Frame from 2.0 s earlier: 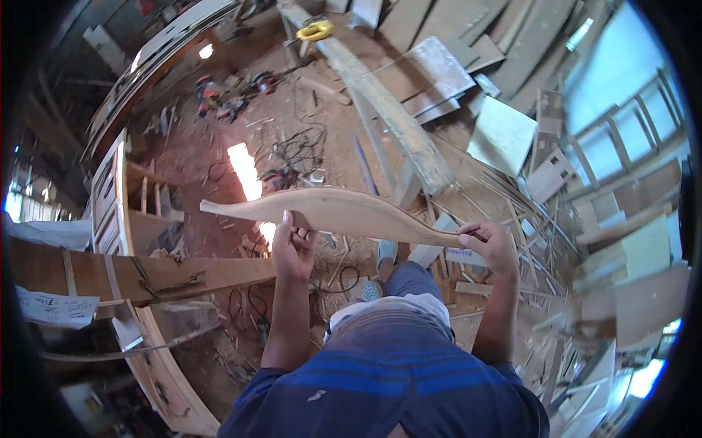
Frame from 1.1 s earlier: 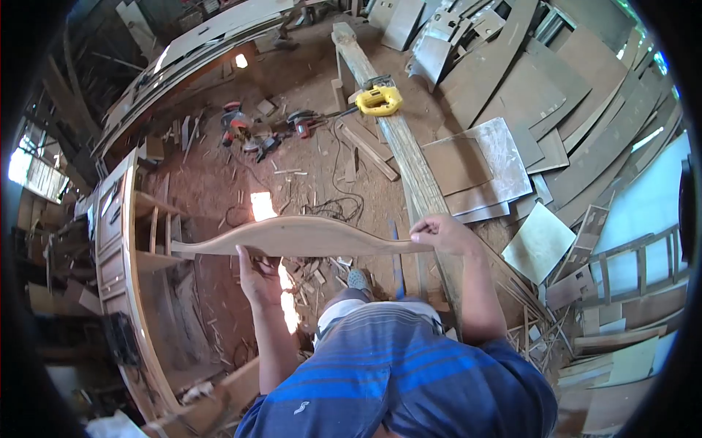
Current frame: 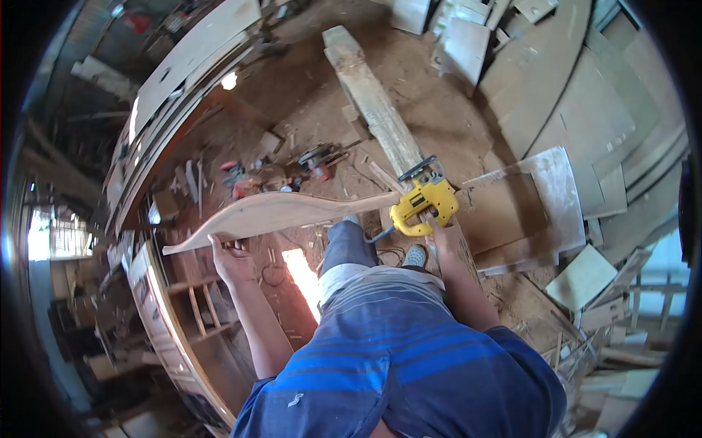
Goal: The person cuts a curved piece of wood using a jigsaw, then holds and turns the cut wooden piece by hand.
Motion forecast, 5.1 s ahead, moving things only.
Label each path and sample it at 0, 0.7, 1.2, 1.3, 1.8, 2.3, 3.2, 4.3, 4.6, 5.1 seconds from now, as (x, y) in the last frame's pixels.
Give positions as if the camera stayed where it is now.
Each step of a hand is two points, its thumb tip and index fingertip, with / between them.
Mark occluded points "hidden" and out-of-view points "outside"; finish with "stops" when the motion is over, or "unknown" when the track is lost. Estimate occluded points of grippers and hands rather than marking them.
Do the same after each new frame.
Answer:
curved wooden piece: (276, 211) (359, 109) (376, 118) (377, 119) (380, 112) (390, 131) (400, 154) stops
yellow jigsaw: (423, 204) (430, 198) (431, 202) (430, 203) (424, 206) (419, 226) (398, 224) (412, 215) stops
left hand: (208, 236)/(217, 226) (325, 86)/(335, 93) (355, 95)/(362, 107) (357, 96)/(361, 112) (365, 113)/(377, 92) (376, 131)/(402, 121) (410, 156)/(421, 136) (414, 160)/(424, 143) stops
right hand: (428, 215)/(432, 221) (421, 214)/(440, 220) (429, 226)/(449, 225) (427, 227)/(447, 227) (411, 216)/(433, 221) (407, 245)/(421, 245) (379, 243)/(409, 237) (400, 236)/(427, 221) stops

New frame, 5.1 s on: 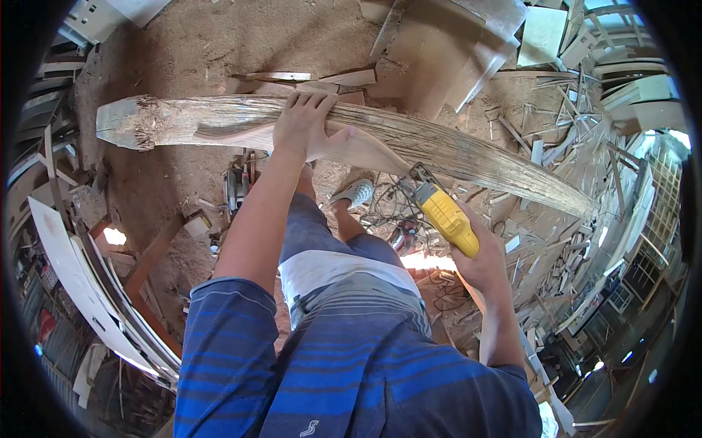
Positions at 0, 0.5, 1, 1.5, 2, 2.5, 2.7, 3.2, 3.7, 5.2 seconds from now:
curved wooden piece: (329, 142) (326, 143) (344, 144) (359, 144) stops
yellow jigsaw: (443, 215) (442, 213) (452, 218) (466, 226) (464, 221) (460, 220) (460, 223) (459, 222) stops
left hand: (351, 131)/(331, 95) (351, 131)/(331, 93) (342, 163)/(380, 125) (377, 162)/(398, 115) (382, 130)/(366, 101) (381, 131)/(364, 104) stops
right hand: (454, 246)/(462, 200) (452, 246)/(461, 200) (457, 248)/(473, 209) (474, 255)/(486, 216) (475, 249)/(480, 208) (471, 248)/(479, 207) (468, 252)/(479, 213) (466, 250)/(478, 211) (466, 249)/(477, 208) (475, 247)/(478, 206)

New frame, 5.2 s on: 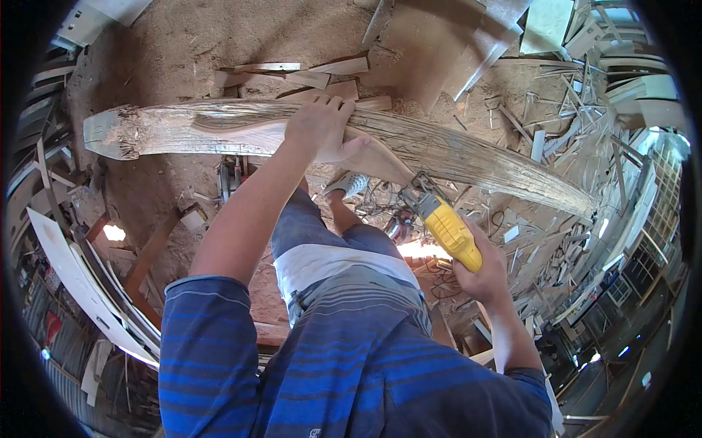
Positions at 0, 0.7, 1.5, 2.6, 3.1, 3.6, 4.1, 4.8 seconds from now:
right hand: (461, 261)/(466, 218) (464, 253)/(468, 209) (467, 251)/(469, 208) (464, 247)/(469, 207) (463, 248)/(466, 205) (463, 246)/(465, 204) (461, 245)/(462, 202) (457, 243)/(460, 201)

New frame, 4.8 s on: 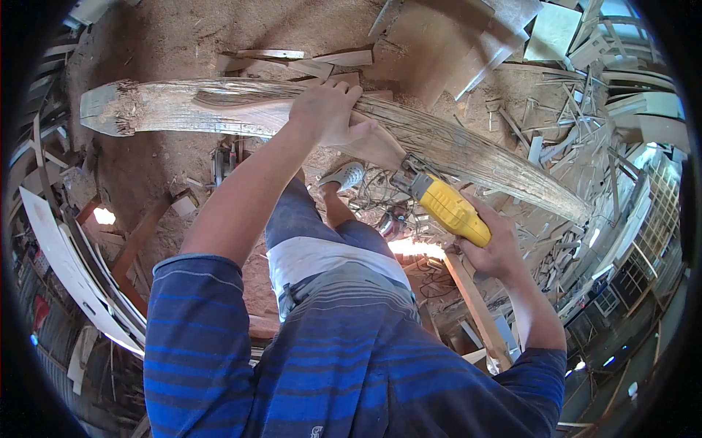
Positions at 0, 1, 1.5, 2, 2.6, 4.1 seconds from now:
curved wooden piece: (341, 129) (341, 131) (340, 129) (323, 122) (392, 145) (394, 144)
yellow jigsaw: (449, 207) (444, 205) (437, 203) (439, 209) (465, 246) (464, 239)
left hand: (373, 124)/(352, 92) (372, 123)/(353, 92) (370, 123)/(352, 95) (291, 97)/(276, 66) (387, 105)/(347, 94) (386, 107)/(359, 86)
right hand: (460, 236)/(466, 193) (455, 235)/(462, 188) (451, 233)/(454, 186) (450, 241)/(456, 196) (464, 273)/(482, 239) (465, 266)/(480, 232)

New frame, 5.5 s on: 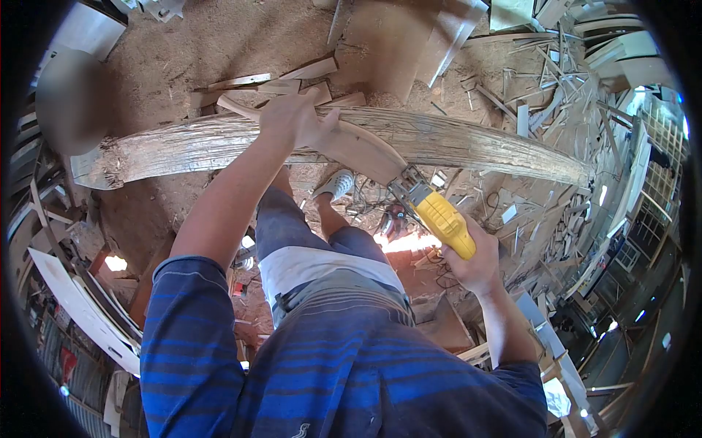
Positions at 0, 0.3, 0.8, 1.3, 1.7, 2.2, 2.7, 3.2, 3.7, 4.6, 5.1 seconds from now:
curved wooden piece: (353, 147) (353, 147) (353, 145) (351, 142) (349, 141) (349, 142) (349, 141) (350, 142) (349, 141) (382, 164) (381, 165)
yellow jigsaw: (440, 218) (440, 215) (439, 213) (437, 211) (435, 208) (435, 207) (434, 205) (435, 202) (434, 200) (457, 228) (456, 230)
left hand: (333, 113)/(310, 98) (334, 113)/(310, 97) (334, 113)/(310, 98) (333, 112)/(309, 99) (333, 112)/(309, 100) (334, 112)/(311, 98) (332, 110)/(308, 100) (332, 111)/(308, 101) (333, 110)/(309, 100) (374, 128)/(362, 87) (374, 128)/(354, 100)
right hand: (449, 243)/(454, 210) (448, 241)/(457, 203) (447, 240)/(455, 201) (444, 238)/(453, 200) (443, 238)/(449, 198) (443, 235)/(451, 197) (441, 233)/(448, 198) (443, 230)/(446, 192) (443, 230)/(447, 192) (455, 259)/(471, 216) (458, 265)/(469, 218)

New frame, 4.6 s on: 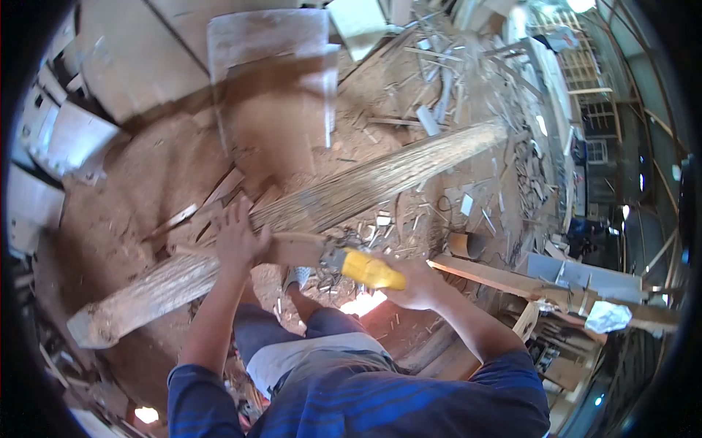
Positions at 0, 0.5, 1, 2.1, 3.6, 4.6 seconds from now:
yellow jigsaw: (366, 268) (366, 270) (365, 268) (351, 268) (349, 266) (342, 264)
left hand: (268, 225)/(244, 197) (268, 225)/(245, 210) (268, 223)/(246, 208) (264, 225)/(240, 214) stops
right hand: (380, 293)/(374, 251) (386, 296)/(375, 253) (382, 295)/(372, 253) (370, 286)/(362, 251) (367, 286)/(358, 252) (362, 284)/(352, 248)

